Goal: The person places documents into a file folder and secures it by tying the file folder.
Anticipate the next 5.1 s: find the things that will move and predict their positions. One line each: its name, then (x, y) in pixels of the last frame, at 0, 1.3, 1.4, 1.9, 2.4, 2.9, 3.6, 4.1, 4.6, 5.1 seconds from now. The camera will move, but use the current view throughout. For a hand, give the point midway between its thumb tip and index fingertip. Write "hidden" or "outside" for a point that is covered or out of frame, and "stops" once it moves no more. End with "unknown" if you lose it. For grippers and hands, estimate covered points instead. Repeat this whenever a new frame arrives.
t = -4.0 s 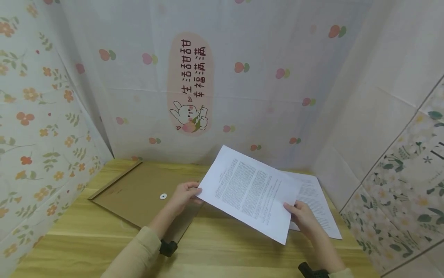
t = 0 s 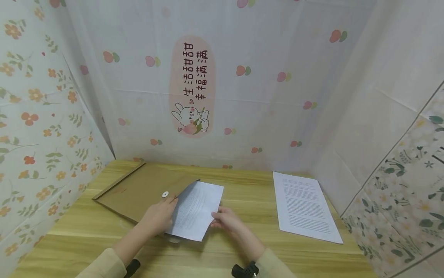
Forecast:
left hand: (174, 208) (178, 209) (180, 209) (179, 209) (180, 209) (182, 212) (195, 214) (224, 210) (246, 211) (258, 208)
right hand: (211, 215) (189, 208) (188, 207) (191, 208) (192, 209) (203, 208) (240, 203) (277, 198) (320, 207) unknown

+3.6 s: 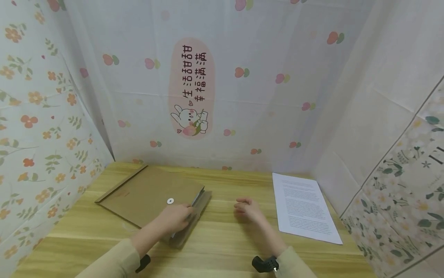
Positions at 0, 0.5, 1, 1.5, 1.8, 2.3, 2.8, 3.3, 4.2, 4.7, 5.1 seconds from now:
printed white document with full-width paragraphs: (305, 205) (305, 205) (305, 205) (303, 204) (302, 204) (302, 204) (300, 205) (288, 206) (284, 191) (277, 188) (265, 186)
left hand: (194, 216) (223, 211) (245, 212) (257, 209) (263, 210) (269, 210) (272, 212) (274, 221) (267, 213) (263, 207) (250, 199)
right hand: (240, 204) (276, 199) (319, 207) unknown

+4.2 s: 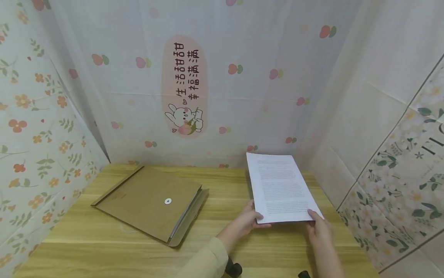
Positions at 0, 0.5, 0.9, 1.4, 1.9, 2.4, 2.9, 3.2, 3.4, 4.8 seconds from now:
printed white document with full-width paragraphs: (280, 187) (273, 184) (262, 182) (255, 189) (253, 196) (242, 194) (235, 201) (234, 210) (235, 212) (227, 214)
left hand: (264, 209) (261, 204) (248, 197) (224, 187) (208, 188) (198, 191) (190, 198) (188, 210) (187, 213) (179, 219)
right hand: (312, 208) (295, 209) (290, 207) (291, 207) (291, 204) (283, 206) (280, 210) (276, 217) (276, 219) (268, 219)

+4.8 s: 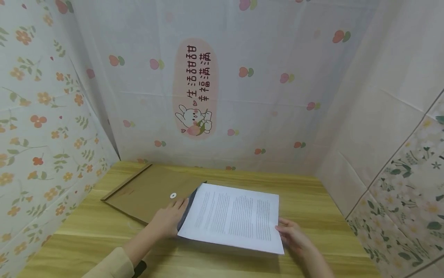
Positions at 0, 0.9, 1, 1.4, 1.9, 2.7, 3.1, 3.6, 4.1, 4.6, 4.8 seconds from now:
printed white document with full-width paragraphs: (233, 216) (209, 212) (207, 212) (200, 211) (197, 209) (196, 206) (194, 206) (195, 207) (196, 214) stops
left hand: (186, 219) (187, 221) (188, 221) (188, 221) (188, 221) (190, 221) (189, 222) (191, 221) (192, 219) (178, 214) (167, 203)
right hand: (274, 224) (246, 220) (242, 220) (227, 217) (214, 211) (200, 207) (198, 207) (199, 207) (211, 204) (221, 205) (220, 207)

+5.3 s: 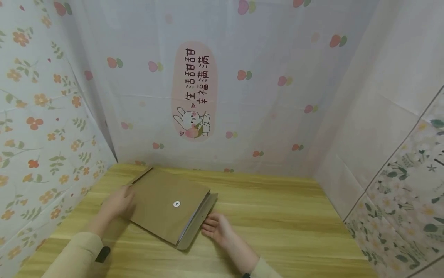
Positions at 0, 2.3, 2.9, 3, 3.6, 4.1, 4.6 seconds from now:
brown string-tie file folder: (158, 202) (172, 198) (192, 185) (197, 184) (212, 181) (222, 191) (224, 205)
left hand: (135, 189) (127, 206) (149, 201) (153, 202) (165, 197) (177, 190) (199, 194)
right hand: (211, 218) (221, 211) (235, 195) (236, 194) (245, 188) (258, 185) (255, 184)

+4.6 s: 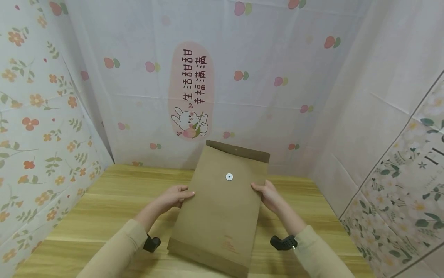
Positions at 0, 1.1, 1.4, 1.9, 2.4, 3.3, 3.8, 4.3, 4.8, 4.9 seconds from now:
left hand: (197, 194) (201, 169) (199, 159) (203, 157) (196, 151) (206, 154) (211, 152) (208, 151) (205, 149) (202, 149)
right hand: (253, 183) (259, 159) (260, 150) (261, 146) (253, 150) (244, 147) (234, 146) (235, 157) (230, 198) (228, 208)

